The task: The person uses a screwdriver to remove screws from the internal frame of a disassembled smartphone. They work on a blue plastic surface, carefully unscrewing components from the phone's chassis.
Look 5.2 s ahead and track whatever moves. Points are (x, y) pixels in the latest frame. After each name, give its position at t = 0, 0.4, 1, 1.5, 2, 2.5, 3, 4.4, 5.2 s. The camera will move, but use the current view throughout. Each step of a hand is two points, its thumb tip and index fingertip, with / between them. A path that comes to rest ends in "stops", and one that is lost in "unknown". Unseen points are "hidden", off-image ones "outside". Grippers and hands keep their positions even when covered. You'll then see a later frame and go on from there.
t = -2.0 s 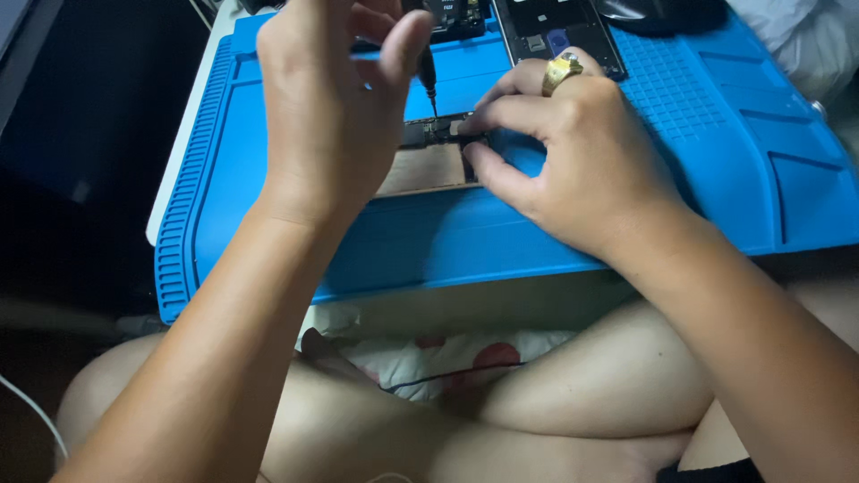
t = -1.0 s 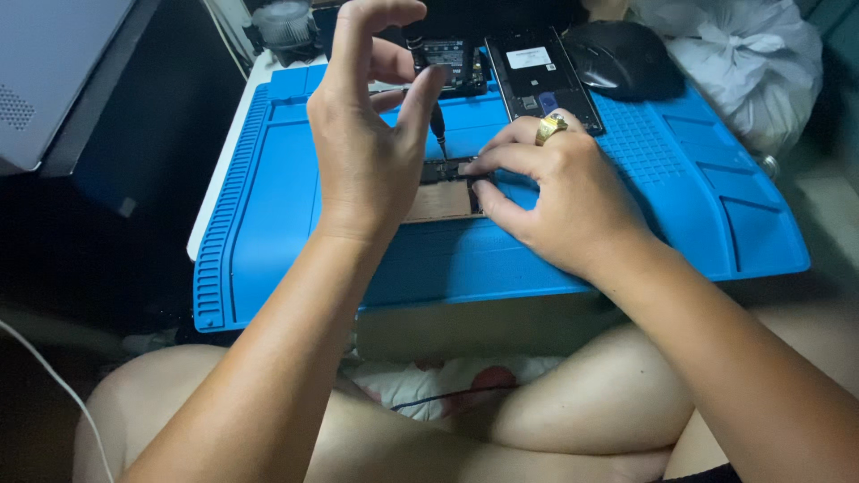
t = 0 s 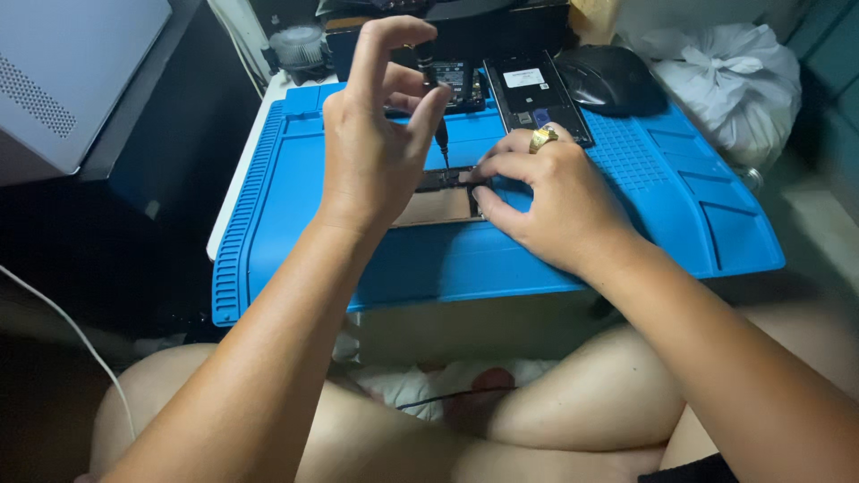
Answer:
black precision screwdriver: (434, 103) (430, 110) (415, 135) (415, 140) (415, 140) (416, 141) (357, 127) (289, 165) (284, 183)
left hand: (447, 90)/(425, 39) (441, 92)/(424, 43) (402, 114)/(366, 86) (402, 118)/(365, 91) (405, 120)/(367, 93) (411, 120)/(373, 94) (351, 103)/(304, 71) (284, 141)/(225, 121) (273, 156)/(227, 153)
right hand: (476, 188)/(470, 183) (474, 189)/(471, 182) (475, 193)/(478, 182) (474, 187)/(481, 185) (476, 188)/(483, 186) (475, 190)/(485, 190) (465, 213)/(469, 165) (458, 223)/(461, 176) (458, 223)/(461, 179)

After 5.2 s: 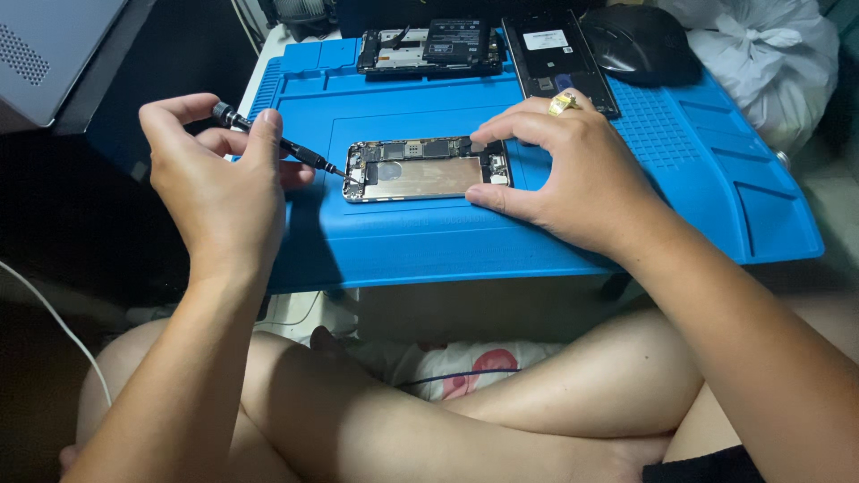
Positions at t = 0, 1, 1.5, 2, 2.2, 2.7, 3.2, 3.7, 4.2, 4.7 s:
black precision screwdriver: (281, 144) (278, 138) (279, 131) (332, 119) (323, 114) (330, 117) (337, 123) (337, 123) (305, 114) (281, 122)
left hand: (268, 112)/(216, 106) (269, 107)/(207, 93) (274, 98)/(212, 74) (334, 101)/(303, 45) (338, 98)/(288, 39) (312, 93)/(264, 75) (322, 98)/(274, 81) (322, 98)/(272, 80) (298, 95)/(235, 64) (280, 99)/(215, 54)
right hand: (470, 195)/(475, 146) (468, 194)/(475, 146) (468, 194)/(474, 147) (469, 196)/(475, 146) (471, 196)/(474, 146) (403, 178)/(407, 154) (408, 172)/(422, 171) (408, 175)/(423, 173) (400, 186)/(414, 165) (394, 195)/(357, 178)

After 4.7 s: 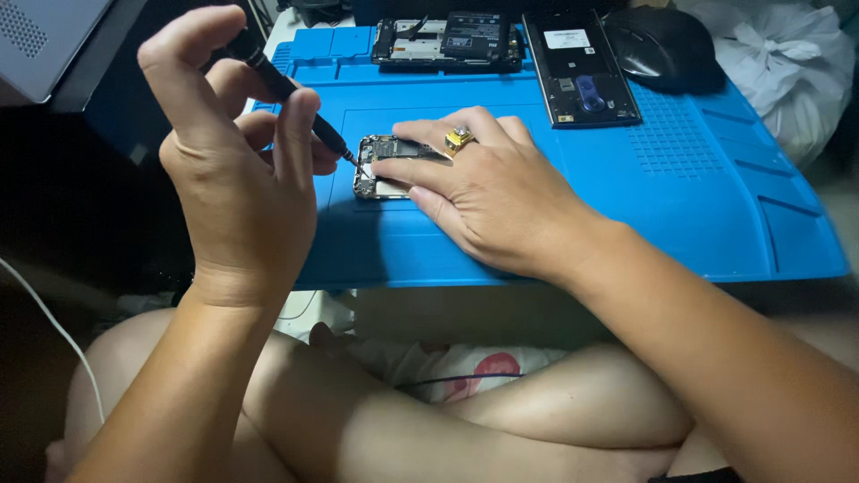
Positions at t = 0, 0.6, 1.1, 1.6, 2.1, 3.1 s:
black precision screwdriver: (301, 110) (311, 112) (338, 99) (350, 97) (363, 102) (339, 102)
left hand: (300, 86)/(236, 33) (312, 87)/(255, 39) (339, 77)/(307, 16) (351, 70)/(336, 7) (357, 51)/(358, 3) (344, 86)/(319, 4)

